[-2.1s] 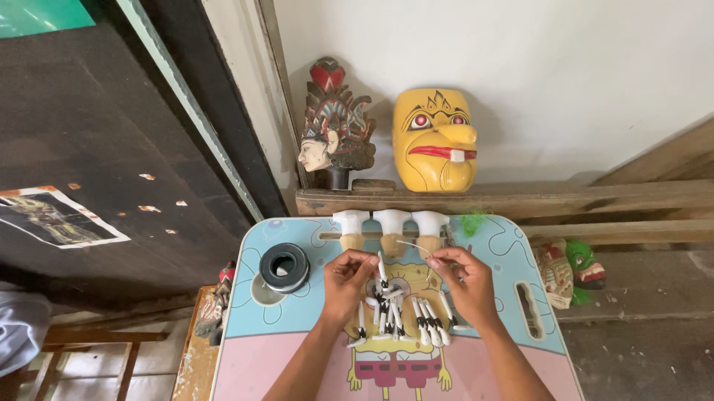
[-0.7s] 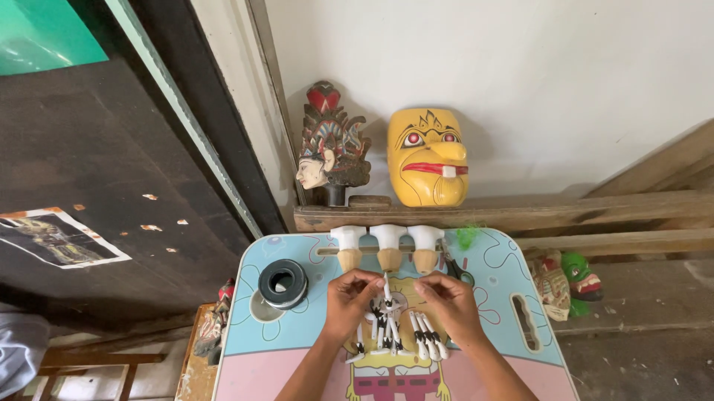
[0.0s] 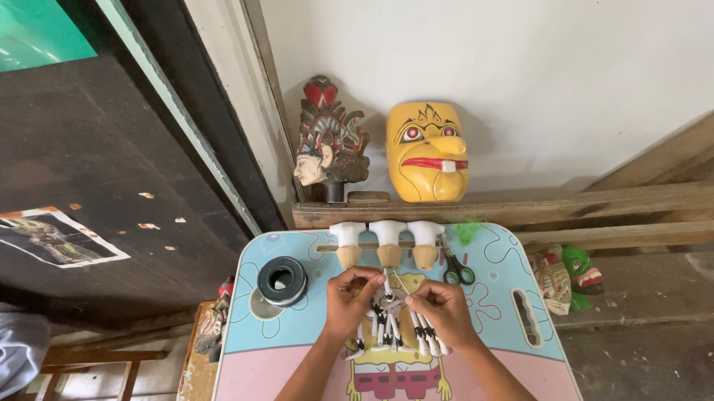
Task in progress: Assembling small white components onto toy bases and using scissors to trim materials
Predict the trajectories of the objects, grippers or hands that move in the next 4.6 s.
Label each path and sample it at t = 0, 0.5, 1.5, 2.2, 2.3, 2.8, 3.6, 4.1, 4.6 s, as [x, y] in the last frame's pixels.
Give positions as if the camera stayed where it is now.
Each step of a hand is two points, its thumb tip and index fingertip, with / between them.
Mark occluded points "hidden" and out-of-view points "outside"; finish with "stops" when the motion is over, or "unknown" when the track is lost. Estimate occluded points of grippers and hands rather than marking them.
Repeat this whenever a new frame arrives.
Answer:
small white puppet arm piece: [387, 285] [388, 288] [397, 300] [390, 291] [389, 291] [395, 297] [398, 303] stops
left hand: [383, 278]/[382, 279] [385, 281]/[384, 279] [397, 295]/[396, 291] [388, 283]/[385, 286] [387, 282]/[384, 285] [396, 289]/[393, 292] [401, 293]/[400, 293] stops
right hand: [407, 298]/[415, 312] [409, 295]/[419, 312] [408, 292]/[403, 292] [406, 296]/[401, 293] [411, 294]/[407, 294] [419, 291]/[418, 284] [407, 296]/[404, 290] [404, 299]/[402, 291] [409, 292]/[402, 282]

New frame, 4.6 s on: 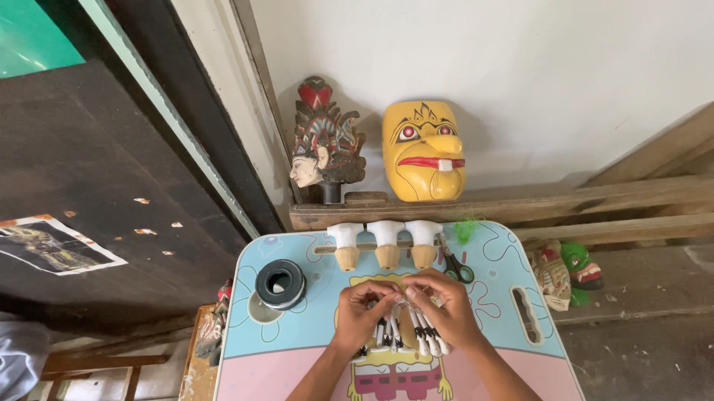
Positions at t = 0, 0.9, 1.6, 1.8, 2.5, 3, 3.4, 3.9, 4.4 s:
short white string: [402, 293] [407, 299] [414, 303] [411, 303] [401, 294] [402, 290] stops
left hand: [398, 295]/[397, 296] [405, 299]/[404, 299] [412, 311]/[416, 299] [412, 310]/[414, 301] [397, 294]/[400, 293] [396, 295]/[398, 294] [391, 291]/[392, 291] [386, 289]/[389, 289] [395, 293]/[397, 294]
right hand: [408, 293]/[401, 283] [415, 298]/[412, 299] [412, 308]/[423, 298] [412, 308]/[419, 299] [409, 296]/[403, 299] [410, 291]/[405, 293] stops

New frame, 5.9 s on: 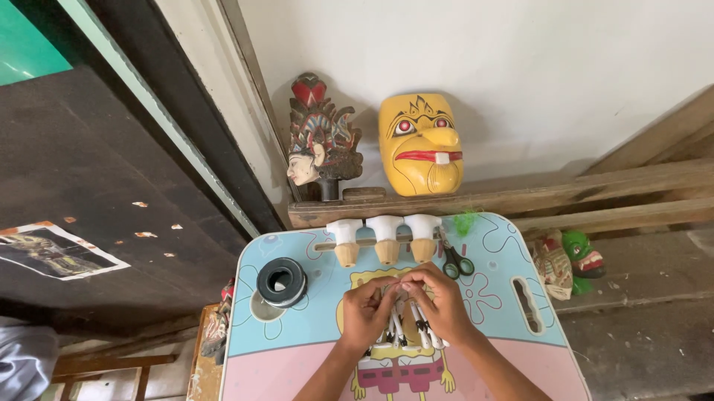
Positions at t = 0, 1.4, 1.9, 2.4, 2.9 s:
left hand: [398, 288]/[399, 282] [383, 279]/[385, 280] [385, 279]/[387, 283] [395, 284]/[397, 284] [397, 287]/[399, 284]

